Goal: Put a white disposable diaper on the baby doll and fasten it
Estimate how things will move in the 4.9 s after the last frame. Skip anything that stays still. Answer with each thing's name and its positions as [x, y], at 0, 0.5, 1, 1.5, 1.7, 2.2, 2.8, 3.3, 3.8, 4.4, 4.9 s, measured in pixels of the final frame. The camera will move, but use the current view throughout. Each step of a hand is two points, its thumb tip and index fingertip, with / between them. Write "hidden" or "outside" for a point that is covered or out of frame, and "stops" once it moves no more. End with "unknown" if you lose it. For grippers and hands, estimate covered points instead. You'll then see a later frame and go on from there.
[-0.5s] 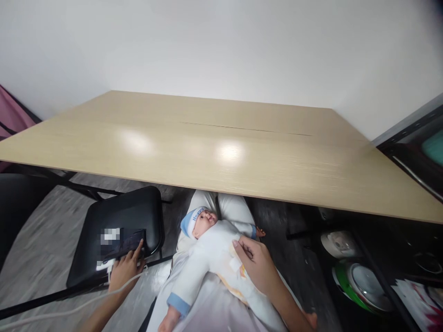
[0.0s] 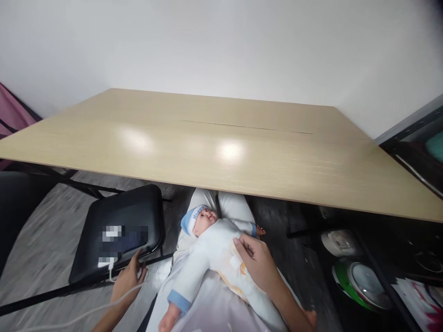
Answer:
black smartphone: [126, 240] [126, 240] [129, 242] [131, 235] [130, 231] [128, 225] [126, 226] [131, 228] [131, 239] stops
left hand: [144, 265]/[141, 251] [133, 271]/[129, 263] [122, 248]/[118, 231] [122, 244]/[123, 230] [125, 242]/[124, 223] [124, 239]/[125, 212] [122, 241]/[124, 211] [124, 241]/[127, 218] [119, 253]/[124, 234] [140, 245]/[143, 228] [142, 243]/[144, 225]

